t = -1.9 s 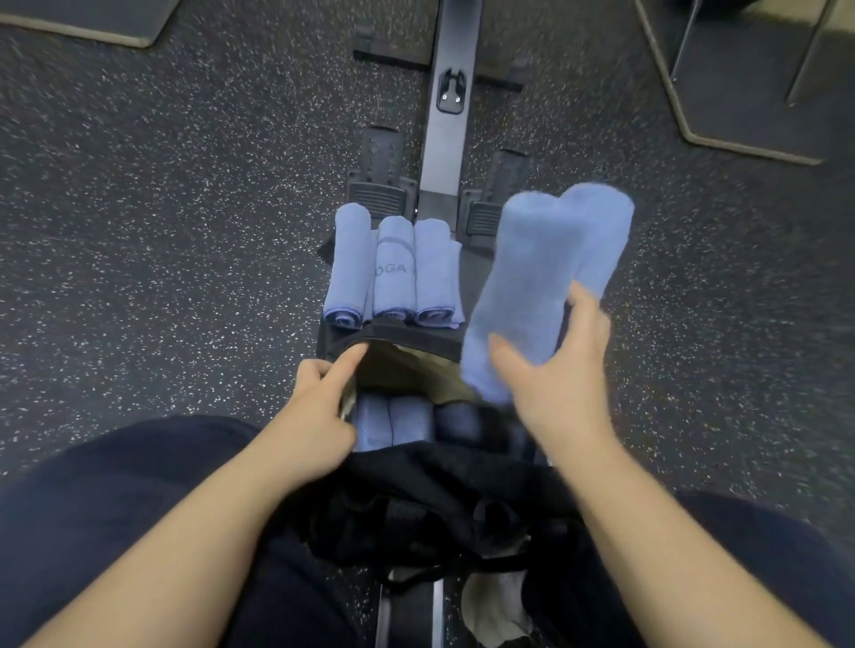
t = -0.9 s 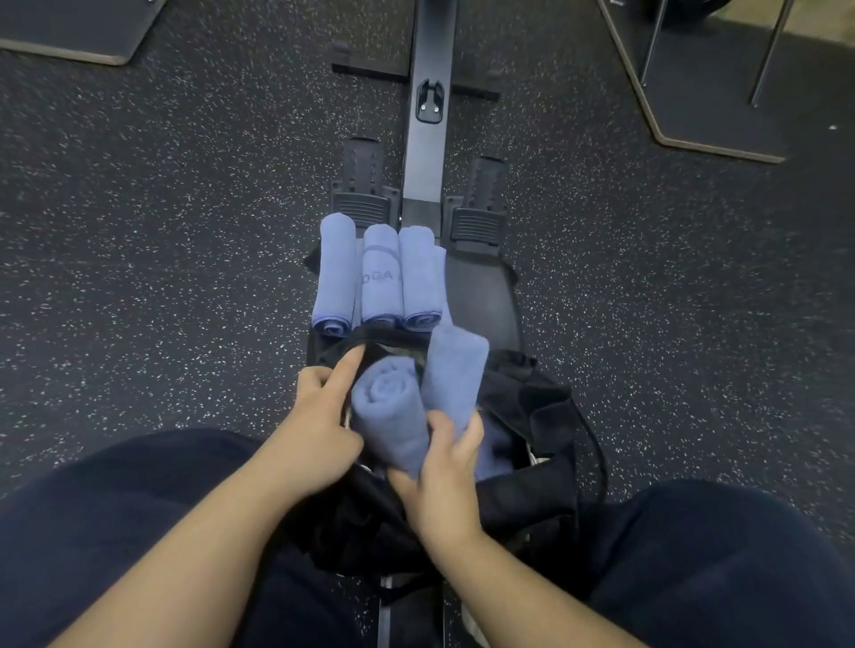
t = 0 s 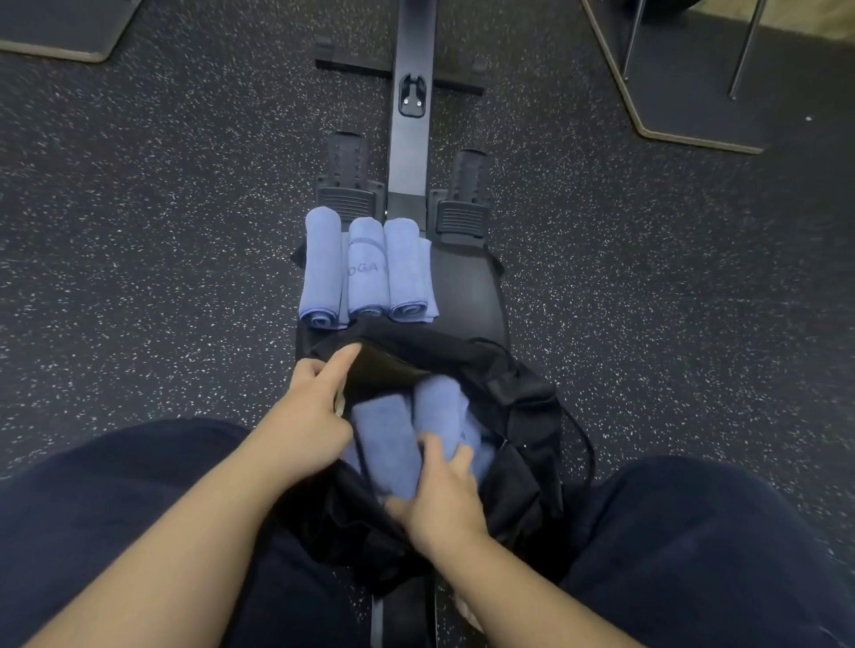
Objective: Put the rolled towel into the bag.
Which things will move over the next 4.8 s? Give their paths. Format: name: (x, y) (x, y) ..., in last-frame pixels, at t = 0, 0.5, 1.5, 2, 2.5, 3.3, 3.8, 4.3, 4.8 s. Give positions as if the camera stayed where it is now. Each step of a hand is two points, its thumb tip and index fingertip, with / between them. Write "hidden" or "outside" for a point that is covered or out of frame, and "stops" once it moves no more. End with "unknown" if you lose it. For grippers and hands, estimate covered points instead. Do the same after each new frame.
black duffel bag: (425, 457) (425, 452) (421, 452) (423, 449) (419, 459) (405, 454) (416, 463) (417, 448) (408, 443)
pair of rolled blue towels: (412, 441) (391, 436) (386, 436) (356, 427) stops
left hand: (332, 420)/(361, 339) (327, 422)/(361, 340) (330, 426)/(367, 342) (308, 419)/(337, 336) (277, 414)/(304, 333) (227, 456)/(244, 353) (253, 470)/(276, 374) (265, 452)/(290, 368) (279, 427)/(319, 339)
right hand: (387, 493)/(414, 441) (348, 478)/(405, 393) (393, 456)/(422, 397) (445, 454)/(458, 411) (521, 479)/(520, 431) (563, 406)/(566, 353) (565, 434)/(568, 379) (462, 357)/(458, 327) (370, 268)/(383, 290)

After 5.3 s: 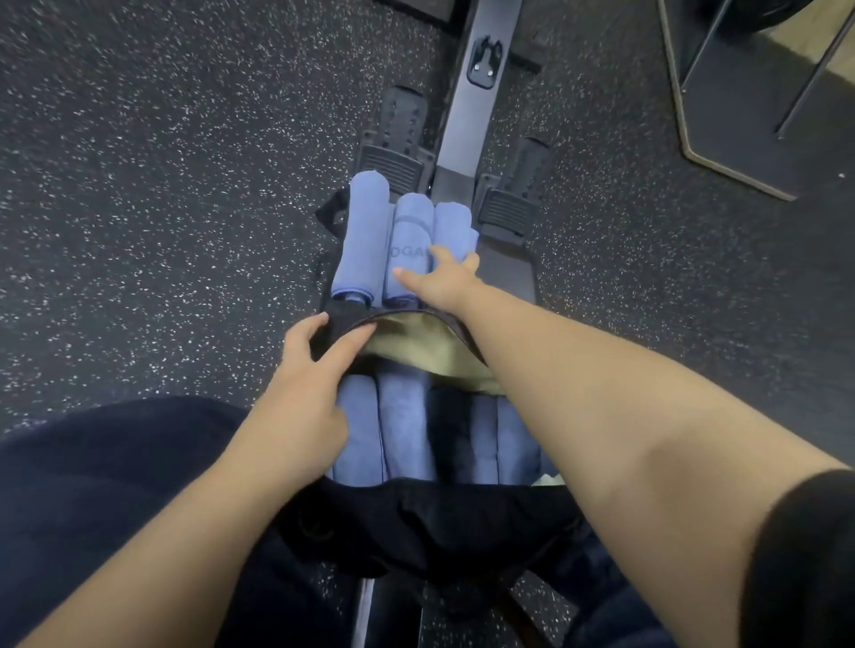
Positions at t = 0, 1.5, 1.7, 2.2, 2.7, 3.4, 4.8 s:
black duffel bag: (434, 461) (424, 458) (437, 462) (446, 464) (458, 461) (460, 467) (442, 448)
pair of rolled blue towels with YOGA print: (430, 249) (459, 264) (458, 229) (526, 291) (467, 423) (449, 485) (479, 426)
left hand: (313, 400)/(368, 317) (319, 405)/(369, 326) (325, 405)/(373, 325) (363, 404)/(411, 336) (367, 377)/(404, 293) (357, 362)/(370, 251) (386, 408)/(418, 366)
right hand: (395, 272)/(431, 248) (432, 287)/(462, 264) (434, 256)/(464, 228) (466, 345)/(527, 286) (440, 491)/(472, 430) (460, 557)/(459, 489) (455, 479)/(488, 431)

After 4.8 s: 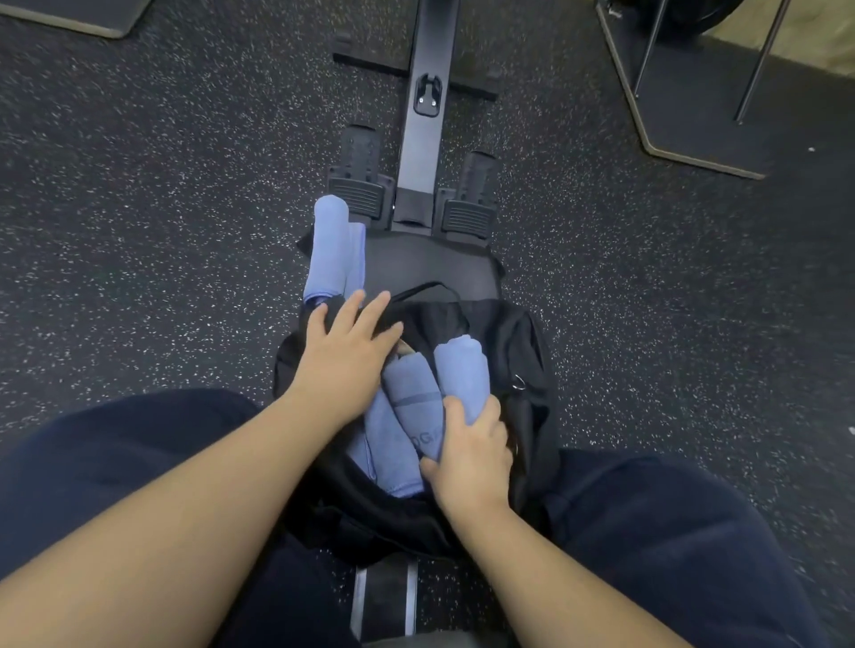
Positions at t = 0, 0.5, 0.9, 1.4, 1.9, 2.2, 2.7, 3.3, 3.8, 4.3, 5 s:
black duffel bag: (417, 428) (423, 429) (424, 424) (422, 424) (424, 424) (421, 421) (417, 420) (412, 416) (435, 436) (434, 429) (429, 430)
left hand: (355, 390)/(381, 350) (389, 340)/(416, 339) (370, 319)/(414, 278) (408, 329)/(428, 326) (437, 307)/(464, 286) (391, 285)/(463, 238) (331, 405)/(344, 355) (326, 425)/(323, 382) (296, 427)/(317, 331) (304, 418)/(327, 317) (316, 390)/(318, 324)
right hand: (425, 449)/(450, 401) (415, 448)/(450, 366) (415, 447)/(438, 367) (400, 474)/(427, 381) (407, 457)/(429, 374) (425, 444)/(451, 367) (402, 423)/(439, 357) (459, 456)/(454, 392) (566, 452)/(532, 368) (506, 425)/(481, 356) (306, 295)/(358, 243)

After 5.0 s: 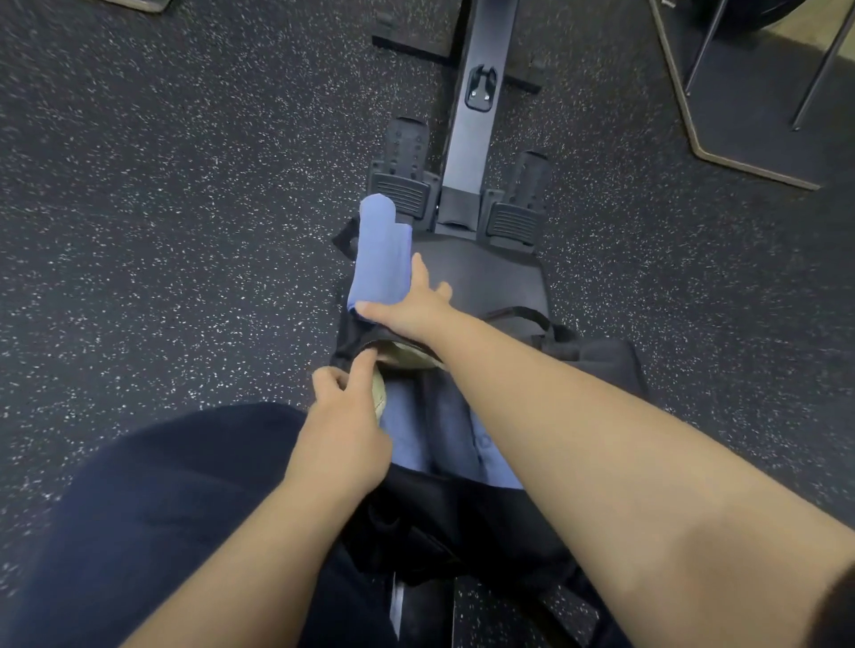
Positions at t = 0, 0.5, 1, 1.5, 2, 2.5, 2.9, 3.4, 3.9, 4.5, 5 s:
single rolled blue towel: (379, 257) (382, 253) (393, 261) (400, 266) (462, 234) (492, 382) (546, 436) (474, 436) (463, 529) (457, 539) (457, 539)
left hand: (367, 416)/(371, 342) (366, 424)/(365, 345) (362, 426)/(373, 344) (365, 422)/(381, 342) (423, 380)/(442, 347) (433, 404)/(466, 347) (390, 444)/(385, 389) (383, 462)/(376, 377) (382, 448)/(374, 350) (362, 467)/(381, 356) (358, 463)/(374, 356)
right hand: (356, 307)/(411, 251) (354, 301)/(357, 254) (371, 280)/(376, 274) (405, 288)/(376, 270) (451, 274)/(434, 215) (449, 409)/(511, 313) (487, 426)/(557, 360) (416, 448)/(471, 368) (424, 540)/(422, 443) (448, 497)/(464, 466) (655, 467)/(643, 445)

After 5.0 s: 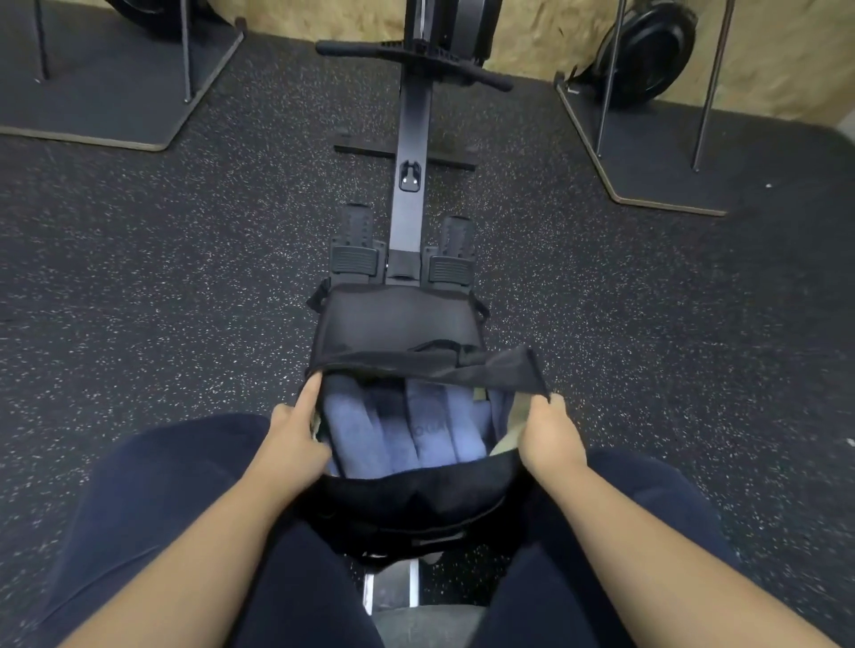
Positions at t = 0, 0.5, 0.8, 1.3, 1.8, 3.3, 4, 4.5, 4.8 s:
black duffel bag: (425, 452) (425, 456) (418, 402) (422, 309) (410, 311) (400, 307) stops
left hand: (314, 439)/(321, 362) (298, 442)/(305, 357) (275, 372)/(285, 289) (285, 255)/(313, 194) (289, 262)/(316, 212) (299, 266)/(315, 208) (297, 268)/(313, 232) (294, 284)/(298, 261) (296, 282)/(295, 268)
right hand: (543, 424)/(537, 411) (563, 443)/(543, 427) (570, 367)/(553, 352) (570, 270)/(561, 260) (519, 278)/(515, 274) (387, 292)/(403, 270) (301, 253)/(304, 245) (295, 261)/(300, 256) (316, 267)/(299, 257)

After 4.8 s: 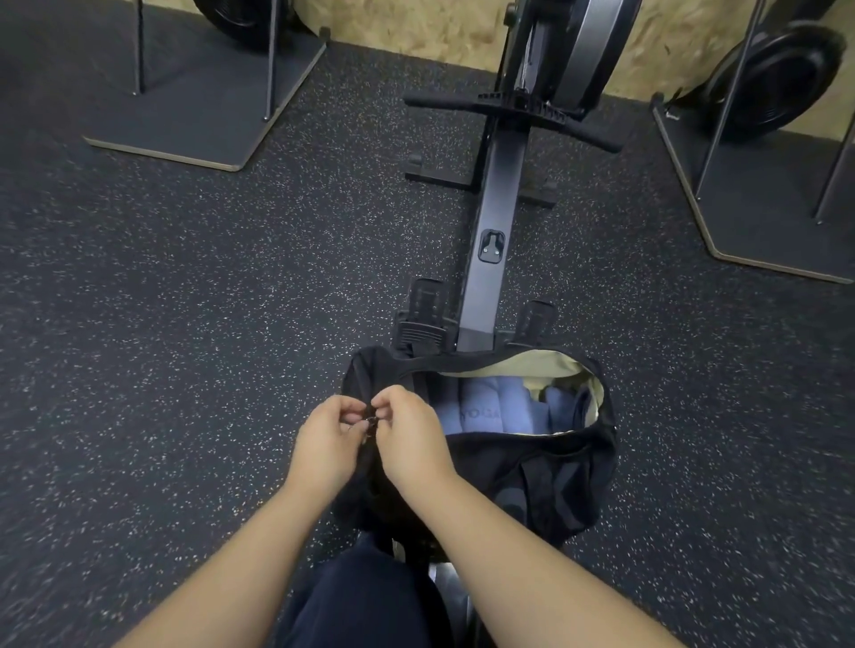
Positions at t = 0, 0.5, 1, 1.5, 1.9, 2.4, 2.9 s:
left hand: (365, 423)/(367, 411) (352, 403)/(344, 396) (360, 417)/(367, 398) (333, 405)/(340, 397) (343, 403)/(343, 394) (456, 449)/(462, 435) (443, 435)/(462, 394)
right hand: (390, 417)/(372, 398) (356, 400)/(357, 404) (377, 397)/(361, 397) (447, 412)/(431, 414) (558, 422)/(546, 421) (574, 430)/(563, 428) (668, 450)/(643, 439)

